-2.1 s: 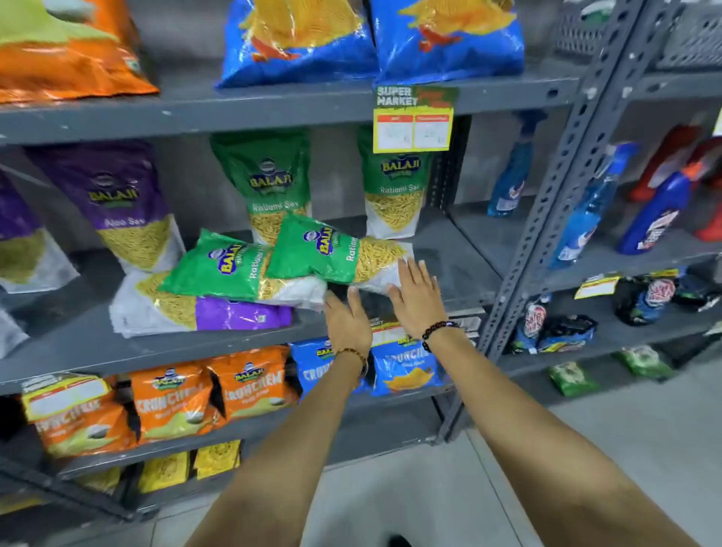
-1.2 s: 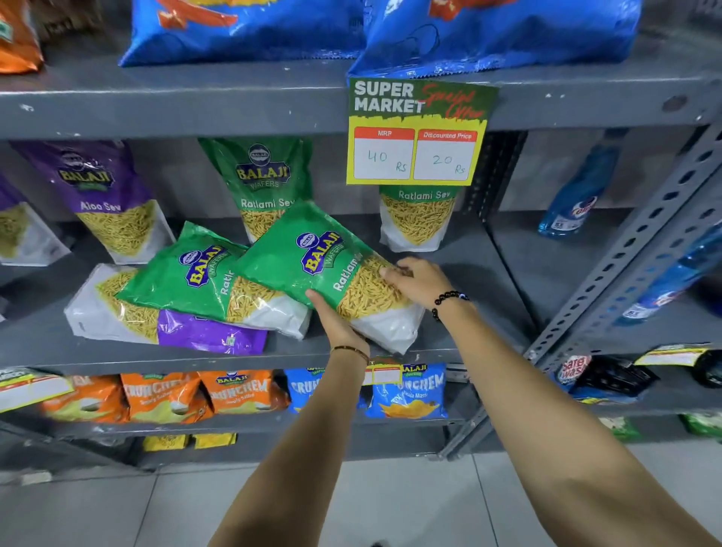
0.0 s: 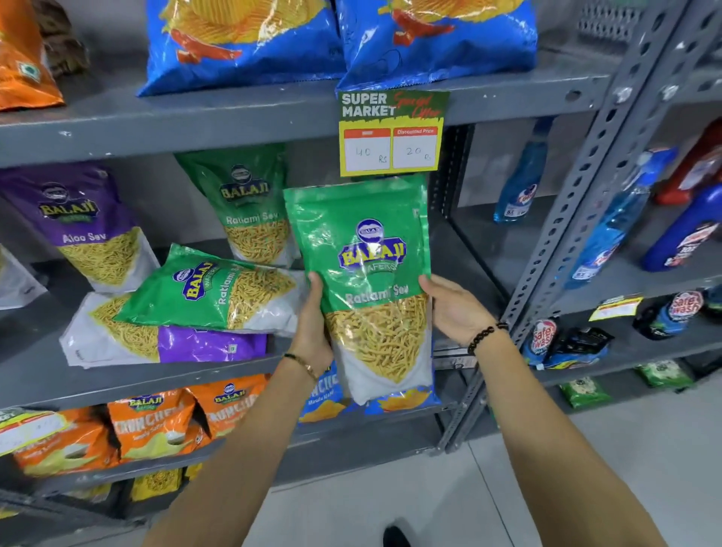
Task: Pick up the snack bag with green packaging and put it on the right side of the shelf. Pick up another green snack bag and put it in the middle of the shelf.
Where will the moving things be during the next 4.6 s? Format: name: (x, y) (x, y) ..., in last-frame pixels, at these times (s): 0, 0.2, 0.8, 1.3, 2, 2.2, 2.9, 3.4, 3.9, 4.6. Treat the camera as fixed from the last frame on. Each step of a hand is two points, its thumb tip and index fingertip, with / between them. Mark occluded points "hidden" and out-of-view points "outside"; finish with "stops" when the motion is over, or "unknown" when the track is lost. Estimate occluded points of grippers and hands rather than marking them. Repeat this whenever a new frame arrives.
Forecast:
green Ratlami Sev snack bag: (370, 288) (399, 252) (422, 227) stops
green Ratlami Sev snack bag: (214, 293) (214, 293) (214, 293) (214, 293) (225, 291) (224, 292) (217, 289) (201, 298) (289, 244) (297, 246)
purple Aloo Sev snack bag: (161, 337) (161, 337) (161, 337) (161, 337) (161, 337) (161, 337) (161, 337) (161, 337) (161, 337) (169, 322)
left hand: (319, 272)/(353, 273) (353, 242)/(374, 244) (377, 247)/(376, 246) (298, 315)/(309, 318) (232, 305)/(259, 310) (231, 311)/(257, 321) (162, 325)/(184, 306) (150, 334)/(183, 322) (239, 264)/(248, 266) (180, 265)/(185, 261)
right hand: (414, 275)/(402, 278) (438, 246)/(437, 248) (457, 235)/(459, 231) (378, 296)/(378, 305) (276, 258)/(283, 280) (277, 267)/(287, 280) (277, 342)/(264, 325) (265, 367)/(261, 344) (324, 273)/(314, 265) (325, 308)/(325, 309)

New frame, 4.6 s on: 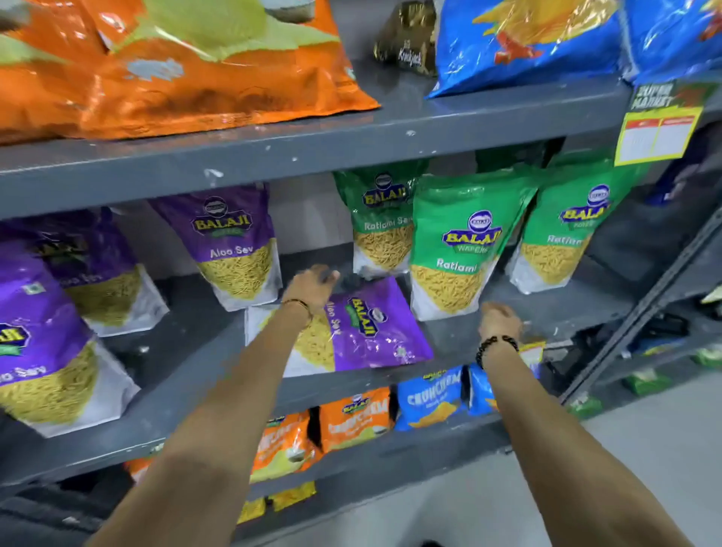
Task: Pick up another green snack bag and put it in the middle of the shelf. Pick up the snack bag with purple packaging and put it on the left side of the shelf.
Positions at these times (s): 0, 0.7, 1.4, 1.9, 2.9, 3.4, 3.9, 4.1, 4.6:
purple Aloo Sev snack bag: (336, 330) (328, 351) (270, 368) (237, 355) (240, 302) (223, 306) stops
left hand: (335, 272)/(328, 269) (298, 324)/(293, 327) (223, 430)/(265, 378) (214, 408)/(241, 366) (238, 379)/(220, 364) (232, 378)/(204, 361) (231, 378)/(206, 363) (230, 377)/(206, 361) (124, 399)/(8, 439)
right hand: (481, 306)/(475, 308) (367, 350)/(354, 375) (346, 348)/(328, 340) (304, 332)/(291, 321) (264, 372)/(289, 331) (253, 375)/(276, 335) (260, 374)/(281, 342) (259, 373)/(280, 338) (252, 378)/(278, 330)

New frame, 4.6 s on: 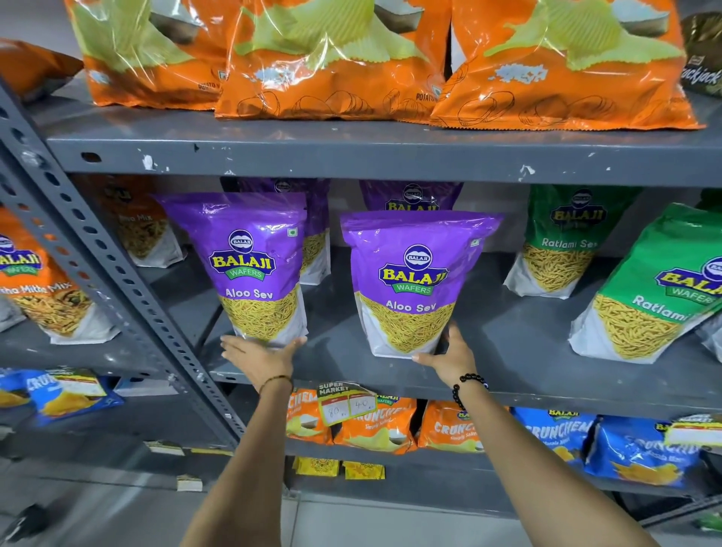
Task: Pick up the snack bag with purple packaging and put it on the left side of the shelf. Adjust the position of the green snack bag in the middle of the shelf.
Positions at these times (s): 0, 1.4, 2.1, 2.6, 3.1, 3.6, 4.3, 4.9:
green Ratlami Sev snack bag: (663, 288) (663, 288) (662, 286) (610, 283) (613, 294) (613, 291) (617, 291) (621, 291)
purple Aloo Sev snack bag: (412, 283) (389, 288) stops
left hand: (306, 337)/(227, 340) (398, 385)/(368, 365) (607, 325)/(561, 313) (562, 324)/(555, 331) (561, 345)/(547, 349) (560, 357)/(539, 340) (557, 356)/(537, 341) (626, 404)/(593, 382)
right hand: (411, 355)/(436, 319) (501, 388)/(530, 359) (654, 345)/(687, 325) (613, 347)/(623, 321) (608, 362)/(612, 341) (597, 365)/(609, 347) (597, 363)/(607, 349) outside

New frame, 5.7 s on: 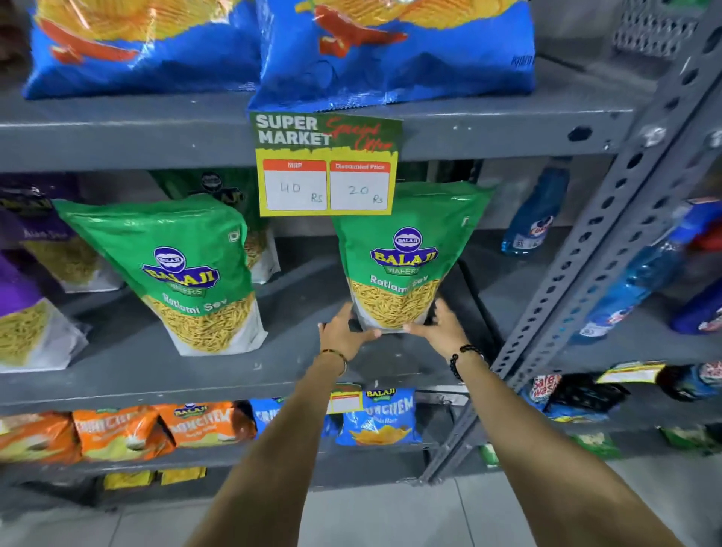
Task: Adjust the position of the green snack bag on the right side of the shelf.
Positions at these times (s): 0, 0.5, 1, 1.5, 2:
green Ratlami Sev snack bag: (403, 262) (388, 274) stops
left hand: (384, 331)/(363, 313) (368, 341)/(350, 325) (363, 333)/(346, 318) (365, 331)/(350, 316) (365, 337)/(346, 317)
right hand: (397, 327)/(421, 297) (391, 342)/(414, 304) (393, 336)/(415, 300) stops

